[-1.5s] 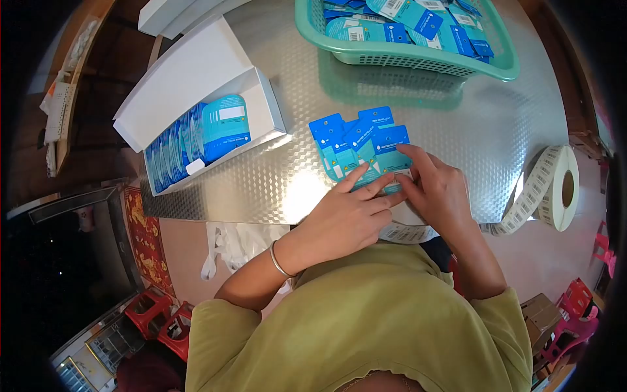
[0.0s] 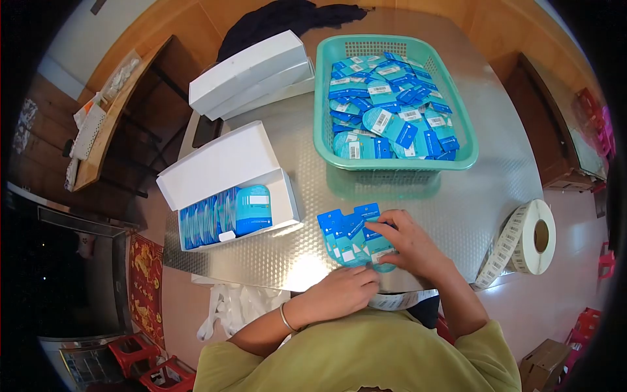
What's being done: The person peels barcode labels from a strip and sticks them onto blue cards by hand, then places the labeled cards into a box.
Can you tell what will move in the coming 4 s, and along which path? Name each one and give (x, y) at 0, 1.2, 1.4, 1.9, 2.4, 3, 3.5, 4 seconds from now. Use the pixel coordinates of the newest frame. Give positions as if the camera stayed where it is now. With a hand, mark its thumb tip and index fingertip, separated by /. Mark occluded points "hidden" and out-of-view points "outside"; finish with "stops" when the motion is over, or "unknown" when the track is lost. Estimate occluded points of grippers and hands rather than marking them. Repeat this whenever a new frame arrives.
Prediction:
barcode label strip: (402, 300) (391, 286) (392, 291) stops
white barcode label: hidden hidden hidden (376, 268) (393, 237) (390, 247) stops
left hand: (366, 298)/(369, 292) (372, 266)/(386, 261) (366, 263)/(379, 264) (363, 265)/(372, 271) (368, 292)/(364, 287) (371, 289)/(369, 283) stops
right hand: (384, 261)/(369, 226) (379, 295)/(365, 260) (378, 289)/(367, 258) (379, 281)/(373, 263) (402, 240)/(403, 237) (394, 246)/(394, 222) stops

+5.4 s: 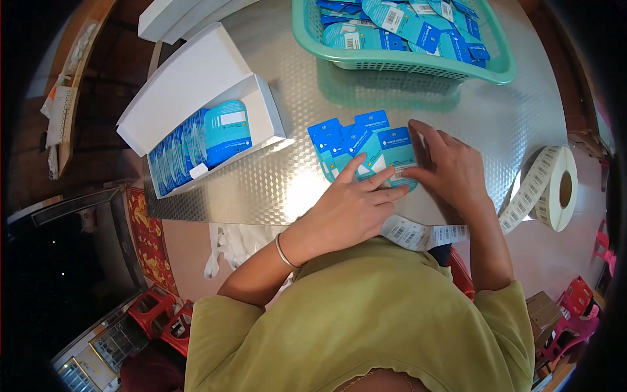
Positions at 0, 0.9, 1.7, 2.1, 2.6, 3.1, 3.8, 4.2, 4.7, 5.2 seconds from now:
blue card: (398, 158) (414, 172) hidden hidden hidden hidden hidden hidden hidden hidden
blue card: (367, 150) (367, 150) (378, 159) (376, 165) (381, 176) (381, 176) (387, 166) stops
white barcode label: (403, 171) (413, 187) hidden hidden hidden hidden hidden hidden hidden hidden
white barcode label: hidden hidden hidden hidden (393, 232) (401, 200) (394, 171) (390, 177) stops
left hand: (380, 221)/(379, 215) (371, 231)/(377, 220) (378, 239)/(369, 233) (369, 222)/(367, 220) (375, 220)/(383, 222) (363, 230)/(367, 227) (373, 225)/(366, 220) stops
right hand: (410, 166)/(416, 123) (419, 174)/(405, 135) (399, 178)/(386, 150) (399, 197)/(385, 172) (394, 244)/(379, 208) (412, 194)/(409, 192) (399, 169)/(400, 159) (398, 175)/(392, 143) stops

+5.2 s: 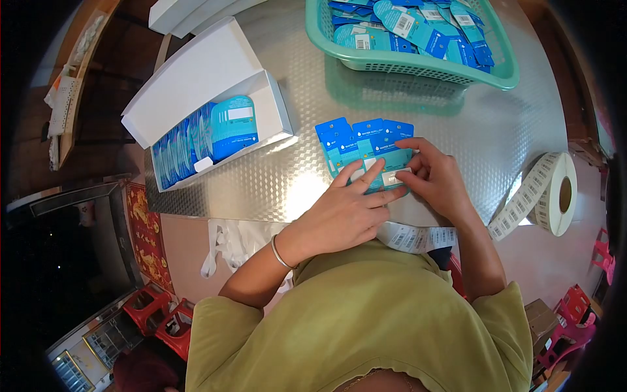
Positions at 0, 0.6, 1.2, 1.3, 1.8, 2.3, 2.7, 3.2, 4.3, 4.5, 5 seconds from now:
barcode label strip: (409, 238) (409, 238) (409, 237) (409, 237) (409, 237) (411, 239) (421, 250) (421, 254) (415, 227) (411, 225) (397, 248)
blue card: (390, 164) (390, 162) (391, 163) (391, 163) (392, 163) (388, 165) (386, 172) (388, 176) (359, 34) stops
white barcode label: (395, 177) (396, 179) (395, 178) (396, 178) (397, 178) (394, 179) (394, 180) (393, 189) (352, 30) stops
white barcode label: hidden hidden hidden hidden hidden hidden hidden hidden (405, 227) (402, 225) (386, 248)
left hand: (377, 224)/(373, 219) (376, 225)/(376, 217) (375, 226)/(373, 218) (375, 226)/(372, 219) (375, 227)/(374, 220) (374, 227)/(372, 219) (379, 246)/(386, 238) (382, 263)/(377, 258) (390, 220)/(399, 215) (384, 218)/(399, 208) (368, 246)/(371, 242)
right hand: (401, 176)/(400, 147) (397, 178)/(397, 153) (402, 171)/(406, 141) (409, 167)/(412, 137) (412, 164)/(414, 138) (405, 168)/(395, 132) (401, 189)/(381, 149) (397, 179)/(372, 149) (407, 248)/(387, 197) (403, 247)/(384, 201) (393, 261)/(378, 235)

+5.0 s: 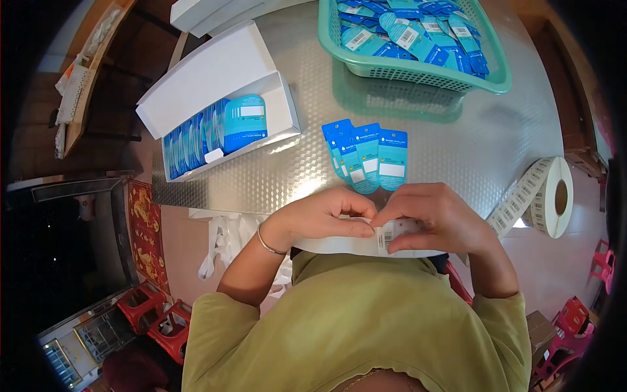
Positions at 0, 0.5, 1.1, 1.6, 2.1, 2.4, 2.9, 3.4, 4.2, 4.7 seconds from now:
barcode label strip: (397, 238) (401, 259) (410, 238) (411, 233) (410, 233) (410, 233) (410, 233) (409, 233) (410, 235) (420, 243)
blue card: (393, 159) (393, 159) (391, 157) (392, 157) (392, 157) (392, 157) (392, 157) (391, 158) (392, 159) (396, 180)
white barcode label: (386, 238) (381, 243) (396, 159) (400, 168) (396, 176) (395, 176) (396, 177) (396, 177) (395, 176) (394, 190)
left hand: (369, 236)/(371, 234) (372, 245)/(375, 245) (366, 218)/(366, 208) (372, 216)/(369, 210) (371, 217)/(371, 211) (371, 217)/(370, 211) (370, 217)/(369, 211) (369, 220)/(373, 210) stops
right hand: (392, 250)/(378, 222) (388, 248)/(380, 235) (405, 151)/(403, 156) (403, 165)/(405, 155) (399, 173)/(399, 145) (398, 172)/(399, 145) (398, 172)/(399, 146) (397, 173)/(399, 148) (413, 159)/(410, 126) (404, 175)/(387, 143)

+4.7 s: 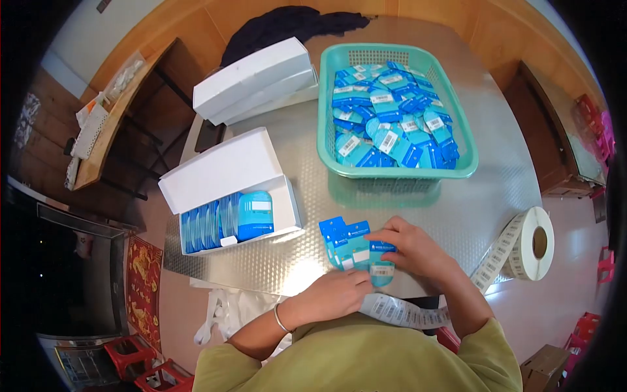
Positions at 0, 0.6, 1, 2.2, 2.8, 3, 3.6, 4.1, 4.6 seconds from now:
blue card: (382, 263) (352, 123) stops
blue card: (360, 245) (360, 245) (364, 249) (374, 256) stops
white barcode label: (382, 270) (362, 108) stops
left hand: (358, 299)/(365, 290) (366, 310)/(363, 306) (362, 301)/(361, 301) stops
right hand: (386, 260)/(371, 236) (392, 221)/(386, 190) (375, 273)/(363, 248) (389, 259)/(391, 258) (386, 263)/(384, 244) stops

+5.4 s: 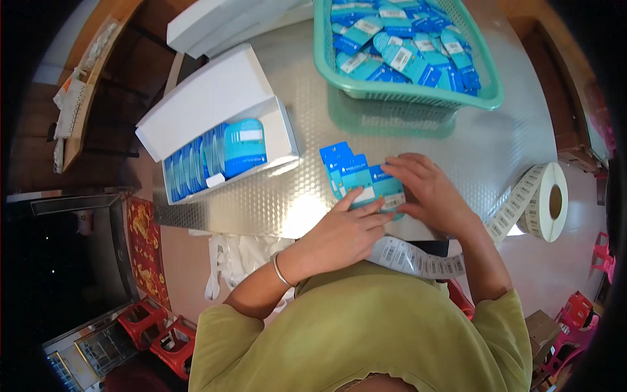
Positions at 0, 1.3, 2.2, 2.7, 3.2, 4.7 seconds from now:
blue card: (388, 191) (397, 33) (397, 33) (397, 33) (397, 33) hidden
blue card: (358, 182) (367, 181) (385, 182) stops
white barcode label: (393, 201) (383, 24) hidden hidden hidden hidden
white barcode label: hidden hidden (391, 239) (399, 199) (394, 184) (388, 192)
left hand: (369, 245)/(372, 236) (387, 267)/(373, 262) (384, 238)/(388, 234) (377, 251)/(372, 239) (383, 248)/(378, 236) unknown
right hand: (402, 208)/(388, 170) (396, 203)/(370, 184) (394, 249)/(385, 232) (410, 195)/(408, 192) (403, 176)/(403, 178) (393, 191)/(396, 165)

